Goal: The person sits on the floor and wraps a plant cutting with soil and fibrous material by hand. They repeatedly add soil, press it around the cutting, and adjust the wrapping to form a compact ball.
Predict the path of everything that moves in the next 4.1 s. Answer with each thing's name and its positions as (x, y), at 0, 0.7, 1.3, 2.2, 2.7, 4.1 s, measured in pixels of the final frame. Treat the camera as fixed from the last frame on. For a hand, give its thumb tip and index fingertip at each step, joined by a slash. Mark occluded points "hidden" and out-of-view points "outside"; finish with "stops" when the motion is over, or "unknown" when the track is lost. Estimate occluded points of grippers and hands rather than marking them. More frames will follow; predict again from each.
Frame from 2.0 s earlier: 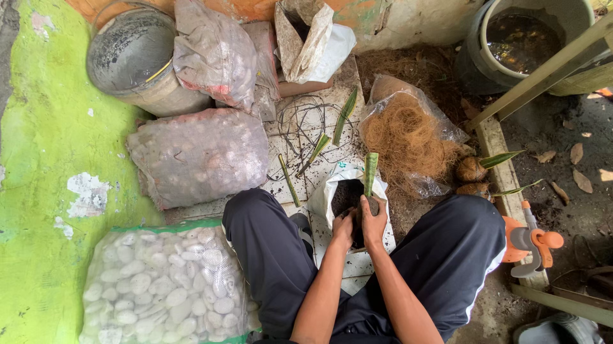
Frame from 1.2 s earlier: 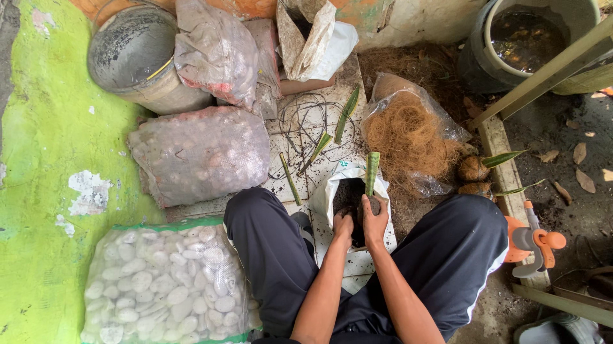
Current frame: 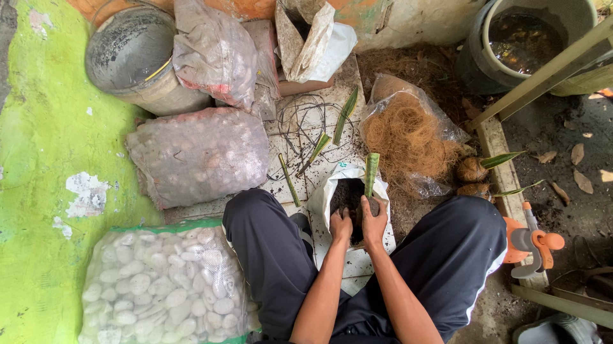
left hand: (347, 204)/(347, 204) (348, 215)/(345, 199) (355, 201)/(355, 208) (350, 213)/(344, 196) (365, 229)/(357, 210) (352, 201)/(360, 195)

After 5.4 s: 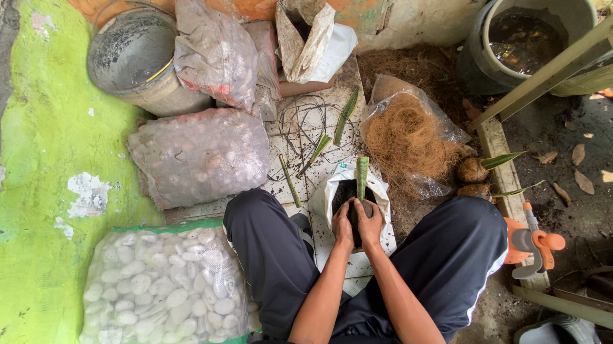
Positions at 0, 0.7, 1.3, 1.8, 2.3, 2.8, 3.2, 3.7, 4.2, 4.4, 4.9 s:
right hand: (356, 197)/(362, 198) (360, 194)/(359, 194) (372, 191)/(361, 192) (374, 192)/(368, 201) (370, 193)/(365, 200) (366, 194)/(360, 188) (367, 194)/(358, 193) (365, 196)/(359, 194) (359, 197)/(354, 199) (355, 197)/(352, 201) (367, 197)/(365, 191)

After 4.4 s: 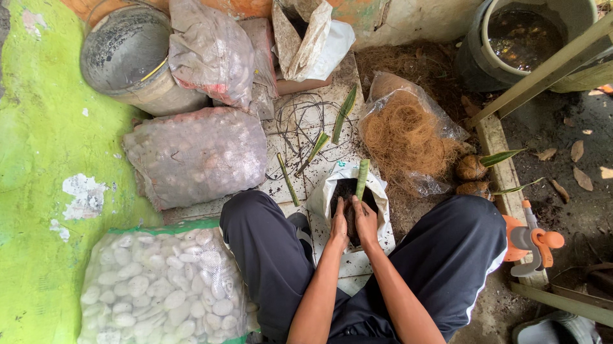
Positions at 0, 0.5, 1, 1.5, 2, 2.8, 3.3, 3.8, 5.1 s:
right hand: (354, 195)/(351, 199) (365, 195)/(363, 189) (364, 196)/(361, 194) (364, 195)/(359, 196) (365, 194)/(359, 199) (370, 193)/(364, 194) (370, 193)/(364, 195) (369, 193)/(363, 195) (352, 195)/(350, 199)

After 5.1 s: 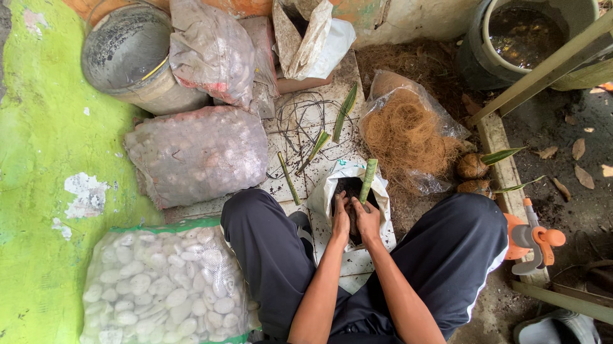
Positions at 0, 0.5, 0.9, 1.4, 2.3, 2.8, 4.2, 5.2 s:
left hand: (336, 191)/(345, 185) (331, 192)/(354, 192) (339, 191)/(362, 196) (357, 200)/(362, 200) (341, 190)/(352, 194) (340, 194)/(340, 190) (366, 213)/(361, 215) (347, 191)/(362, 187)
right hand: (353, 193)/(351, 197) (349, 196)/(347, 196) (361, 190)/(355, 194) (367, 193)/(364, 189) (364, 191)/(359, 199) (375, 191)/(366, 207) (384, 192)/(373, 204) (373, 190)/(371, 195)

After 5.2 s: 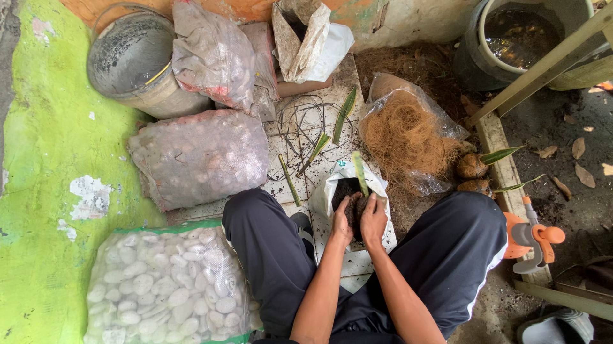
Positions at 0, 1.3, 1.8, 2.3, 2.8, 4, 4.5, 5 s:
green leaf cutting with soil ball: (364, 197) (357, 201) stops
left hand: (347, 193)/(362, 188) (350, 196)/(350, 194) (349, 195)/(353, 197) (348, 196)/(361, 207) (348, 201)/(360, 204) (345, 200)/(351, 200) (347, 200)/(356, 201) (350, 201)/(359, 204)
right hand: (373, 191)/(371, 196) (366, 190)/(363, 201) stops

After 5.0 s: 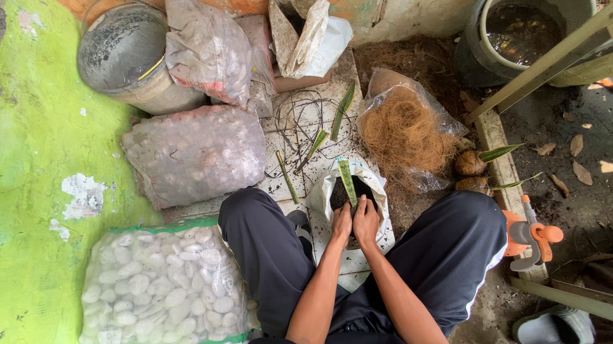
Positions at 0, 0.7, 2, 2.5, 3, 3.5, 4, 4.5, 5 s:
left hand: (348, 198)/(357, 201) (345, 191)/(348, 193) (330, 192)/(351, 188) (340, 190)/(353, 194) (345, 195)/(354, 217) (343, 194)/(353, 213) (342, 195)/(352, 212) (343, 193)/(354, 209) (344, 194)/(356, 207)

